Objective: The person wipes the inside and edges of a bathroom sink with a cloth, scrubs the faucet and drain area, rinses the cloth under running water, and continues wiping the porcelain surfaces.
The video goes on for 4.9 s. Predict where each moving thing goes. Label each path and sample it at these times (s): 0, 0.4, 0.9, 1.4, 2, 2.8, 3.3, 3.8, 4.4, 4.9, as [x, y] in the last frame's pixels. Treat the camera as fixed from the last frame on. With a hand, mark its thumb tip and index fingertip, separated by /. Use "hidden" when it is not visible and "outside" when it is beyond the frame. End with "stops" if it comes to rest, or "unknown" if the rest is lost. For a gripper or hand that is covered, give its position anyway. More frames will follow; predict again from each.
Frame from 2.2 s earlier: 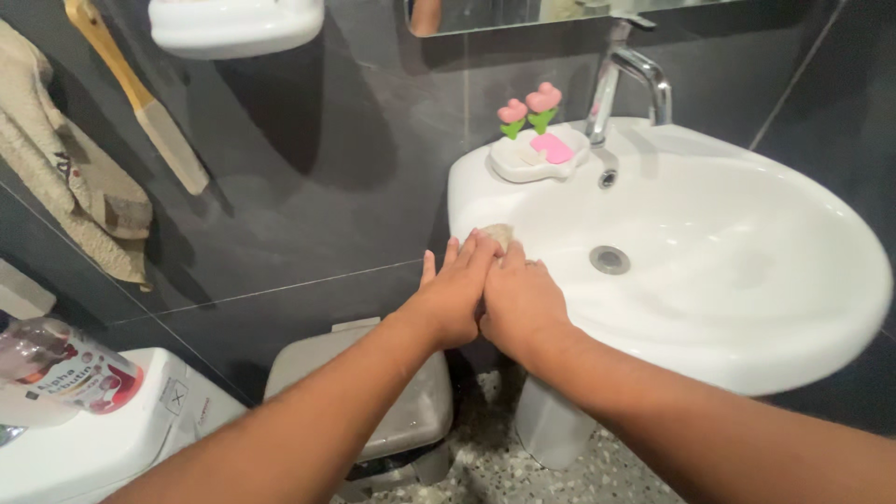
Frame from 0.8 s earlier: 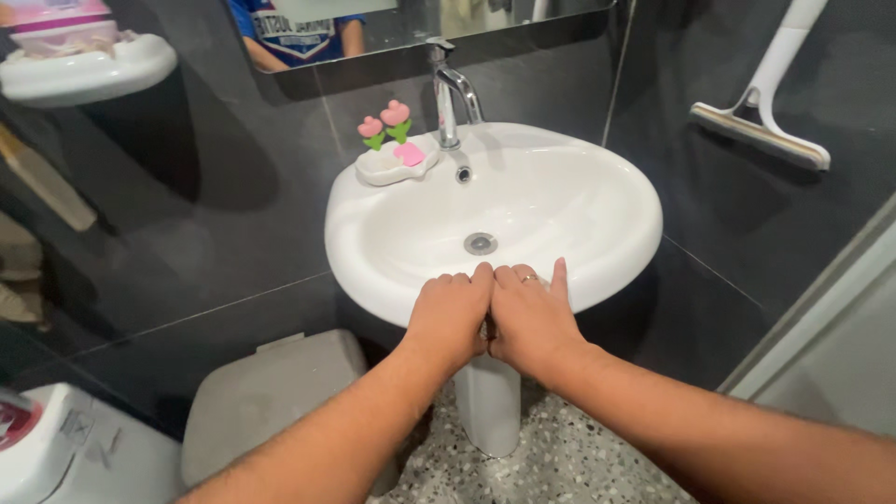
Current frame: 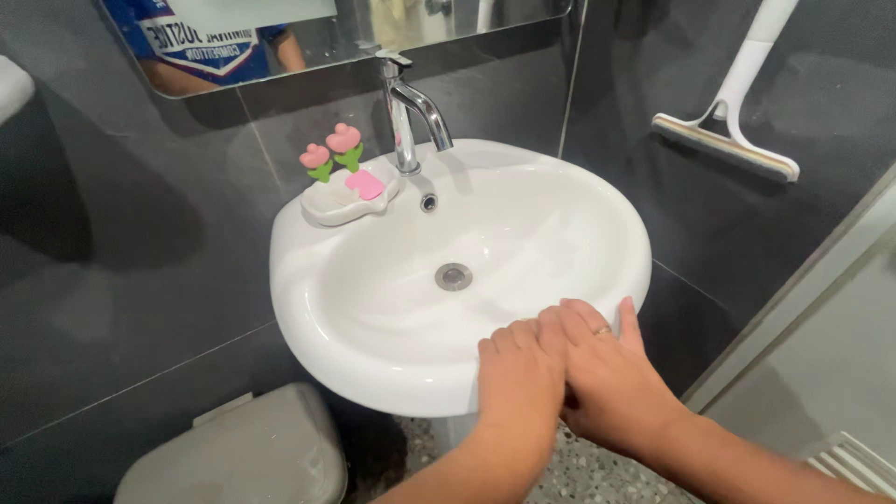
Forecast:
beige cleaning cloth: hidden hidden hidden hidden hidden hidden [589, 302] [495, 352] [459, 342] [456, 332]
left hand: [538, 377]/[538, 323] [568, 372]/[564, 314] [610, 352]/[590, 284] [635, 313]/[603, 253] [650, 258]/[593, 207] [659, 280]/[606, 235] [569, 346]/[519, 297] [467, 362]/[418, 324] [446, 341]/[395, 314] [438, 341]/[389, 306]
right hand: [551, 393]/[538, 324] [579, 375]/[564, 307] [608, 357]/[586, 289] [660, 315]/[601, 262] [643, 263]/[589, 219] [577, 242]/[562, 253] [491, 306]/[487, 329] [431, 353]/[430, 375] [401, 338]/[391, 310] [387, 316]/[392, 304]

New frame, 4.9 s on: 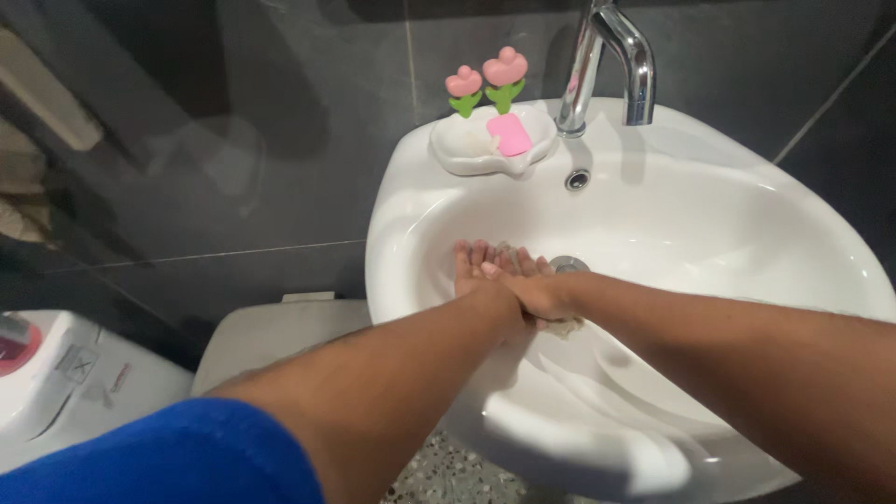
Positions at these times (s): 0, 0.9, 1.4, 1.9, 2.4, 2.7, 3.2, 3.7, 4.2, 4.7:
beige cleaning cloth: [557, 325] [640, 354] [708, 378] [817, 347] [710, 349] [712, 317] [680, 250] [594, 238] [561, 231] [617, 204]
left hand: [533, 326]/[494, 263] [589, 401]/[560, 345] [708, 407]/[638, 378] [806, 335]/[763, 348] [775, 335]/[725, 327] [761, 333]/[703, 306] [683, 304]/[645, 251] [589, 287]/[579, 239] [561, 277]/[546, 231] [593, 261]/[599, 198]
right hand: [488, 275]/[497, 260] [563, 332]/[563, 351] [663, 374]/[644, 383] [833, 343]/[802, 338] [803, 332]/[795, 324] [770, 327]/[729, 306] [701, 296]/[670, 253] [598, 287]/[586, 244] [575, 280]/[570, 220] [605, 243]/[622, 187]

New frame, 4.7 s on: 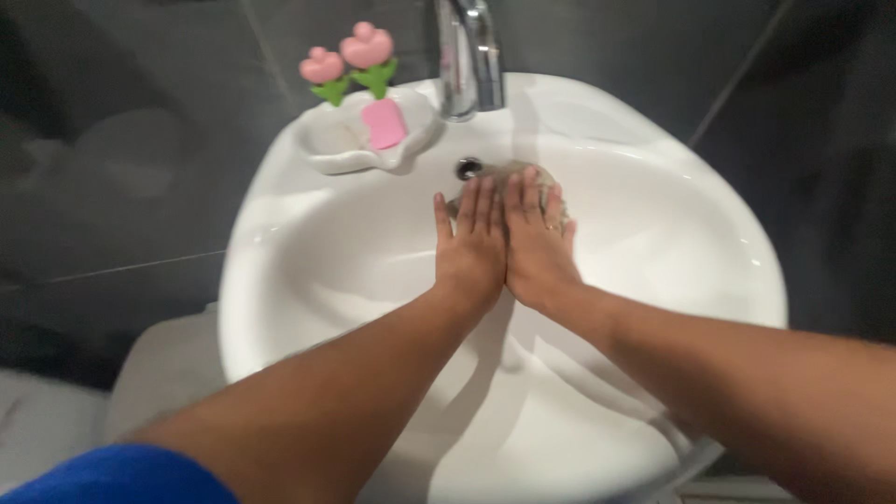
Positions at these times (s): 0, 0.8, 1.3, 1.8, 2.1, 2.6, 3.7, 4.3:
beige cleaning cloth: [515, 193] [474, 193] [475, 212] [480, 199] [502, 239] [483, 232] [519, 224] [535, 242]
small chrome overflow ring: [469, 169] [469, 169] [469, 169] [488, 170] [498, 217] [488, 199] [492, 171] [485, 172]
left hand: [495, 255]/[497, 189] [460, 280]/[452, 219] [455, 311]/[452, 255] [458, 306]/[436, 261] [463, 309]/[440, 263] [461, 305]/[452, 273] [484, 232]/[476, 173] [483, 245]/[469, 174]
right hand: [505, 236]/[520, 176] [496, 220]/[489, 173] [477, 211]/[478, 185] [504, 220]/[489, 174] [529, 256]/[508, 212] [517, 259]/[496, 206] [546, 233]/[516, 197] [558, 248]/[536, 227]

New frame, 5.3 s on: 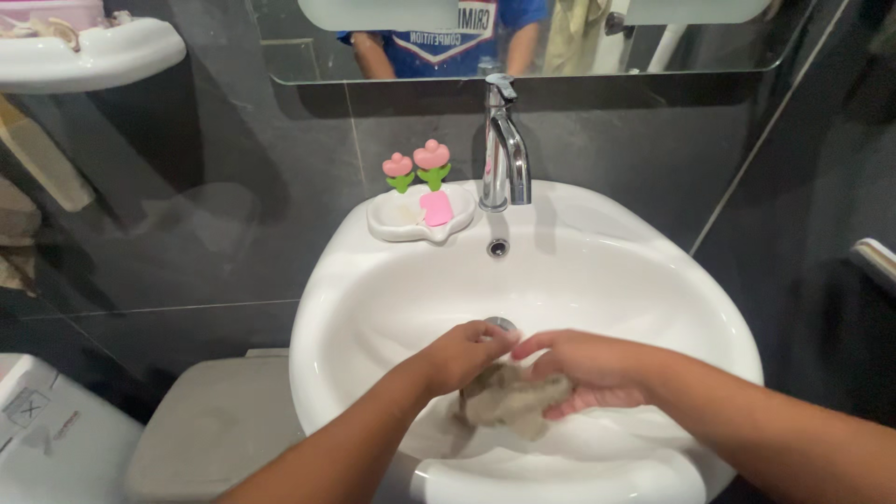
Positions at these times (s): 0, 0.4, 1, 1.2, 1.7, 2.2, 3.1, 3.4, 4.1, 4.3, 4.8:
beige cleaning cloth: [510, 399] [529, 390] [535, 425] [520, 418] [481, 469] [441, 333] [638, 377] [554, 432] [476, 433] [482, 434] [489, 411]
left hand: [511, 353]/[502, 343] [509, 367]/[510, 357] [516, 403]/[493, 391] [533, 452]/[514, 428] [452, 465]/[447, 426] [451, 390]/[431, 323] [647, 427]/[632, 382] [554, 461]/[562, 443] [441, 437]/[453, 401] [447, 442]/[454, 412] [458, 445]/[461, 420]
right hand: [532, 373]/[510, 364] [555, 356]/[545, 340] [532, 395]/[520, 380] [514, 438]/[498, 426] [450, 454]/[431, 464] [443, 385]/[429, 333] [641, 430]/[645, 379] [565, 490]/[529, 468] [496, 361]/[494, 349] [507, 364]/[497, 339] [539, 371]/[504, 348]

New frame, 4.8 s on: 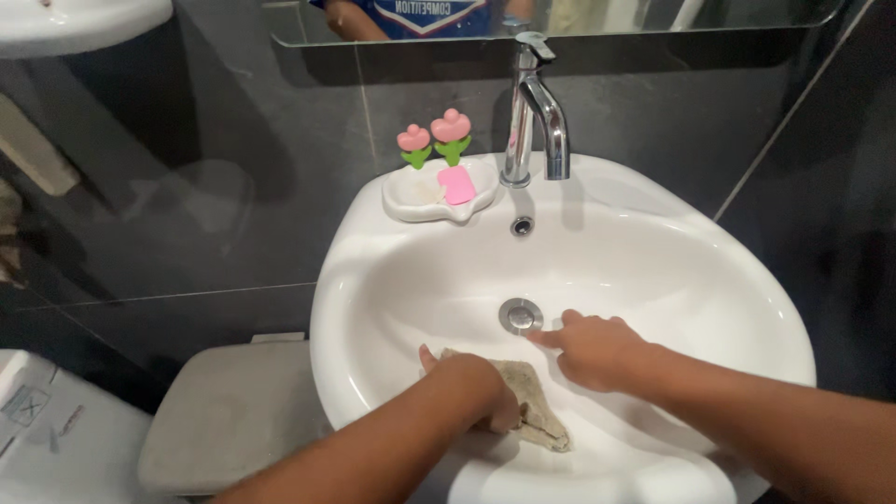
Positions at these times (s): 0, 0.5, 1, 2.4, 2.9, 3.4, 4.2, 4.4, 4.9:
beige cleaning cloth: [518, 399] [502, 396] [502, 396] [502, 396] [525, 414] [525, 432] stops
chrome faucet lever: [533, 48] [533, 48] [544, 40] [559, 50] stops
left hand: [489, 435]/[489, 409] [529, 294]/[515, 300] [545, 232]/[552, 236] [473, 283]/[475, 293] [498, 413]/[490, 406] [500, 432]/[487, 427] [507, 435]/[490, 433] stops
right hand: [568, 357]/[529, 334] [580, 253]/[565, 254] [537, 58]/[560, 48] [556, 273]/[541, 285] [547, 319]/[535, 308] [515, 340]/[528, 307] [528, 331]/[532, 315] [530, 324]/[533, 315] [529, 314]/[527, 306]

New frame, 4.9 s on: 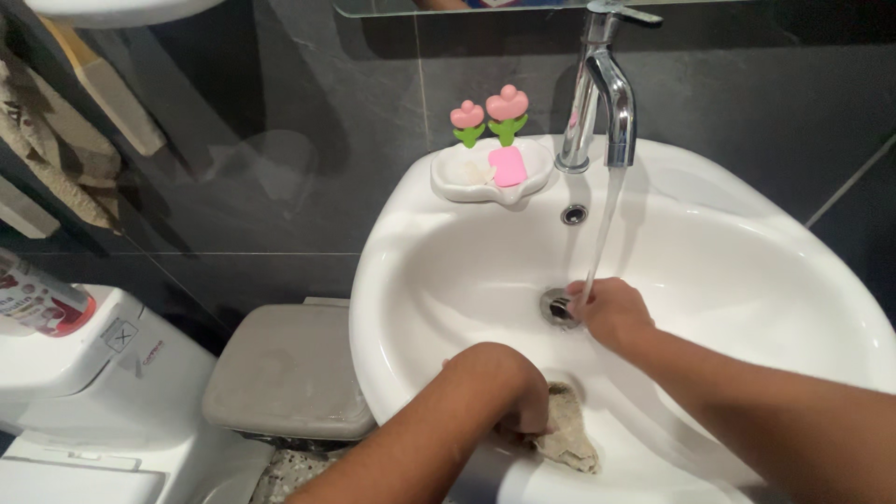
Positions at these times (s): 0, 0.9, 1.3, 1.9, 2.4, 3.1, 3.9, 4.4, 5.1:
beige cleaning cloth: [560, 430] [563, 430] [558, 421] [558, 346] [593, 288] [589, 269] [596, 270] [576, 283] [633, 266]
chrome faucet lever: [629, 14] [629, 14] [629, 14] [629, 14] [629, 14] [642, 2] [606, 9] stops
left hand: [540, 434]/[518, 431] [543, 429]/[513, 429] [549, 427]/[516, 427] [582, 295]/[572, 289] [610, 213]/[609, 224] [604, 208]/[592, 210] [600, 205]/[610, 212] [559, 216]/[570, 243] [673, 275]/[628, 290]
right hand: [572, 307]/[571, 298] [589, 265]/[580, 266] [561, 226]/[566, 249] [613, 220]/[599, 218] [656, 188]/[642, 184] outside/[663, 15] [633, 201]/[589, 243] [578, 232]/[559, 253] [604, 258]/[581, 273]

